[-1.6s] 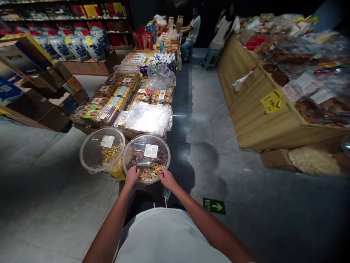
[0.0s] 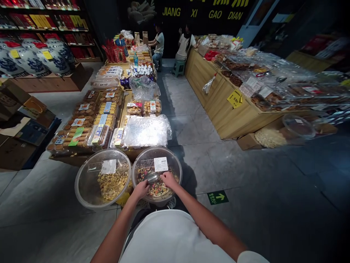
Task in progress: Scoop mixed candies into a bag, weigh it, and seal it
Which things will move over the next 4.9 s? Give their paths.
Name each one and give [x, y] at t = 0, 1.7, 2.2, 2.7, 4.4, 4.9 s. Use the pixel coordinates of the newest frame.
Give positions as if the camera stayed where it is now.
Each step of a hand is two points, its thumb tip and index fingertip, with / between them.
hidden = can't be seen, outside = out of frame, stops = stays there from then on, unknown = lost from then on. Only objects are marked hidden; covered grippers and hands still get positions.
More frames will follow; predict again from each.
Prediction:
clear round candy tub lid: [157, 169] [157, 169] [157, 168] hidden [154, 142] [154, 142]
metal scoop: [152, 178] [152, 178] [152, 178] [152, 178] hidden [160, 180]
clear plastic bag: hidden [91, 181] [90, 196] [97, 193] [103, 188] [105, 191]
left hand: [150, 184]/[148, 186] [103, 185]/[102, 185] [115, 189]/[114, 189] [123, 183]/[122, 183] [130, 179]/[129, 181] [131, 179]/[132, 179]
right hand: [160, 175]/[164, 180] [159, 200]/[163, 210] [163, 184]/[161, 196] unknown

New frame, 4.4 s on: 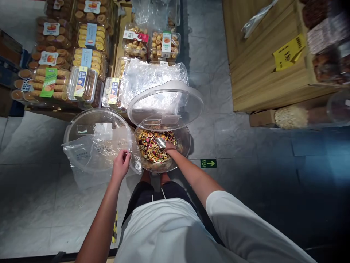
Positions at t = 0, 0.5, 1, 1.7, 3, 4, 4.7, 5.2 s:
metal scoop: hidden [164, 151] [149, 151] [152, 153] [154, 156] [151, 154] [159, 152] [154, 155]
clear plastic bag: [96, 162] [99, 165] [90, 163] [91, 166] [101, 166] [108, 164] [113, 155] [116, 154]
left hand: [130, 154]/[130, 155] [132, 153]/[133, 153] [123, 156]/[124, 155] [125, 156]/[125, 156] [130, 158]/[130, 154] [119, 161]/[121, 152] [96, 158]/[97, 151] [104, 153]/[105, 147]

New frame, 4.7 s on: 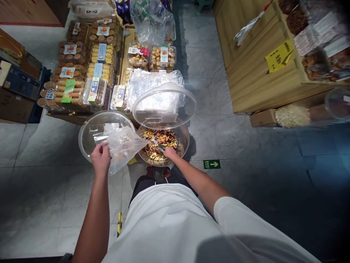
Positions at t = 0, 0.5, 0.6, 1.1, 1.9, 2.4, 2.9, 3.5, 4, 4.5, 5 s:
metal scoop: [161, 148] [157, 151] [158, 151] [158, 155] [155, 154] [158, 154] [158, 151] [154, 155] [156, 155] [158, 154] [161, 153]
left hand: [108, 147]/[109, 142] [114, 143]/[115, 138] [115, 143]/[115, 139] [114, 142]/[115, 137] [115, 143]/[116, 139] [117, 144]/[118, 141] [115, 145]/[117, 144] [115, 143]/[117, 141] [114, 144]/[116, 143] [109, 142]/[111, 139] [114, 135]/[117, 133]
right hand: [164, 152]/[165, 152] [162, 157]/[161, 155] [162, 155]/[162, 154] [159, 160]/[158, 158] [160, 159]/[160, 160] [159, 159]/[159, 158] [163, 154]/[163, 156] [159, 162]/[158, 160] unknown

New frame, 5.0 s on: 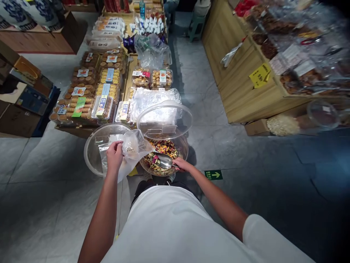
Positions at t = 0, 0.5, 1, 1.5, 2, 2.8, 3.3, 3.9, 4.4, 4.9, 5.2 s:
metal scoop: [162, 161] [159, 153] [150, 159] [164, 151] [130, 162] [163, 144] [158, 149] [152, 155] [162, 157] [146, 156] [125, 153]
clear plastic bag: [127, 151] [127, 158] [129, 158] [128, 156] [116, 158] [115, 149] [116, 148] [117, 148] [113, 154] [112, 157] [110, 157]
left hand: [121, 144]/[124, 142] [137, 151]/[138, 149] [126, 152]/[128, 150] [114, 150]/[115, 148] [115, 144]/[117, 140] [126, 145]/[128, 143] [125, 148]/[126, 147] [122, 149]/[122, 147] [131, 148]/[130, 145] [131, 147]/[132, 145] [122, 150]/[123, 148]
right hand: [172, 163]/[173, 168] [172, 158]/[177, 165] [167, 167]/[169, 170] [172, 157]/[173, 162] [140, 165]/[141, 169] [163, 149]/[164, 151] unknown

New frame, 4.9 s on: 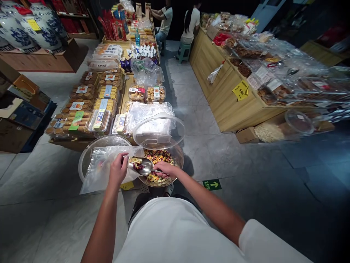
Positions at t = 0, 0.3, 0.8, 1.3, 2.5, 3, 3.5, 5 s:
metal scoop: [142, 166] [122, 163] [148, 164] [158, 168] [150, 173] [164, 167] [140, 165] [153, 160]
clear plastic bag: [108, 167] [106, 168] [108, 168] [114, 165] [116, 161] [112, 167] [109, 169] [118, 160]
left hand: [127, 157]/[128, 155] [119, 160]/[120, 158] [120, 160]/[122, 158] [114, 163]/[116, 161] [110, 163]/[111, 161] [118, 161]/[118, 160] [120, 161]/[120, 160] [116, 163]/[117, 162]
right hand: [153, 170]/[155, 173] [127, 166]/[130, 169] [159, 171]/[163, 174] [163, 173]/[162, 172] [158, 177]/[159, 176] [176, 172]/[178, 173] [153, 168]/[155, 172] [153, 166]/[153, 166]

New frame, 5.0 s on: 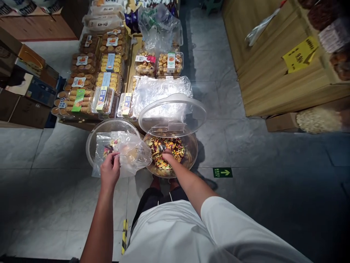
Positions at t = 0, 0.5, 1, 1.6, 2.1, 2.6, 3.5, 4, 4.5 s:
metal scoop: [162, 148] [159, 151] [155, 155] [176, 167] [134, 164] [121, 161] [161, 144] [154, 149] [152, 153]
clear plastic bag: [120, 153] [122, 152] [120, 155] [115, 162] [104, 166] [100, 166] [117, 157] stops
left hand: [118, 157]/[119, 154] [117, 157]/[119, 154] [115, 159]/[117, 157] [121, 159]/[122, 154] [115, 160]/[118, 155] [107, 161]/[111, 155] [117, 158]/[120, 154] [118, 158]/[121, 155] [115, 161]/[118, 157]

